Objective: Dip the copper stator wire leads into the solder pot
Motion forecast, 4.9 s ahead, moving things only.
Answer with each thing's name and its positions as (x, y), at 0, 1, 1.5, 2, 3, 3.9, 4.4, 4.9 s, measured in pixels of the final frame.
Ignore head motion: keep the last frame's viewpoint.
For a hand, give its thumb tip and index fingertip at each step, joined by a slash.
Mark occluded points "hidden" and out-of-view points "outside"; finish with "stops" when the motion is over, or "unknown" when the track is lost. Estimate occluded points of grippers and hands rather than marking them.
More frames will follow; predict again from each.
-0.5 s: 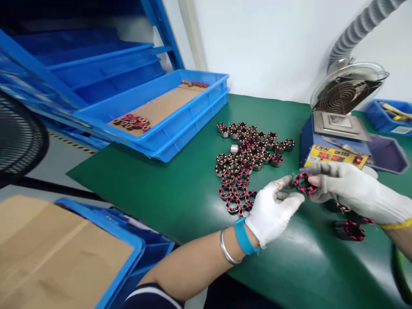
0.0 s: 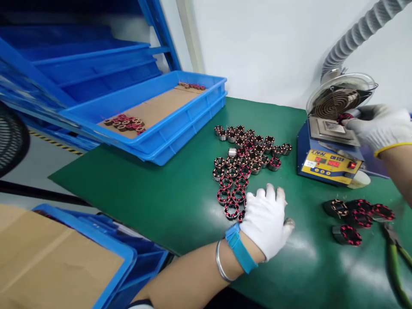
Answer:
red-wound stator: (348, 118) (339, 122) (350, 165) (369, 239) stops
red-wound stator: hidden hidden hidden (287, 218) (315, 230) (324, 225) (350, 161) (371, 110)
left hand: (291, 217)/(280, 189) (289, 219)/(279, 187) (278, 217)/(269, 184) (285, 227)/(285, 199) (312, 248)/(313, 212) (313, 229)/(305, 230) (298, 198)/(294, 209) (331, 243)/(309, 233)
right hand: (341, 123)/(351, 119) (330, 125)/(343, 123) unknown

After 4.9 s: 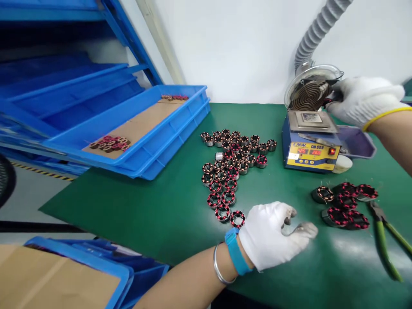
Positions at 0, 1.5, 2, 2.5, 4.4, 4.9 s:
red-wound stator: (333, 97) (267, 175) (292, 138) (311, 111) (376, 209) (372, 210)
red-wound stator: (238, 220) (238, 220) (238, 220) (238, 220) hidden (280, 216)
left hand: (313, 229)/(295, 222) (270, 180)/(270, 173) (301, 215)/(285, 186) (299, 226)/(282, 210) (287, 232)/(275, 200) (292, 238)/(280, 194)
right hand: (353, 85)/(360, 110) (269, 182)/(268, 170) unknown

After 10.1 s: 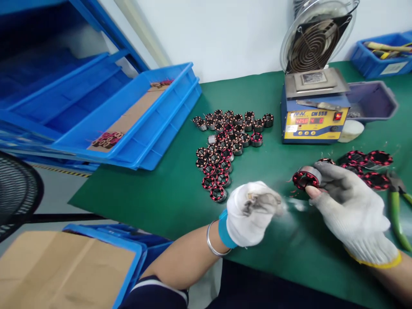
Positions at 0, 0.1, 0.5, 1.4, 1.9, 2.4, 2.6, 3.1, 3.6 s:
red-wound stator: (307, 179) (314, 153) (344, 46) (328, 41) (260, 149) (316, 39) (323, 38) (319, 48) hidden

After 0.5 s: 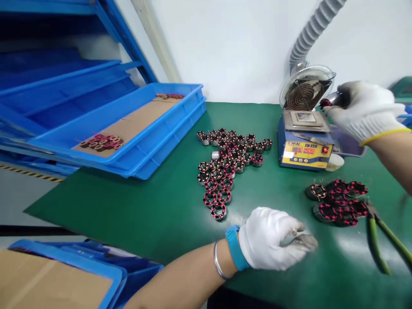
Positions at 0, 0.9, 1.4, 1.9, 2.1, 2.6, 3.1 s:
red-wound stator: (330, 102) (317, 95) (266, 171) (310, 93) (314, 92) (311, 97) hidden
left hand: (315, 247)/(300, 238) (314, 244)/(296, 234) (279, 186)/(273, 171) (304, 222)/(294, 192) (307, 227)/(299, 199) (309, 231)/(301, 201) (277, 187)/(267, 170)
right hand: (322, 108)/(337, 102) (307, 102)/(324, 96) unknown

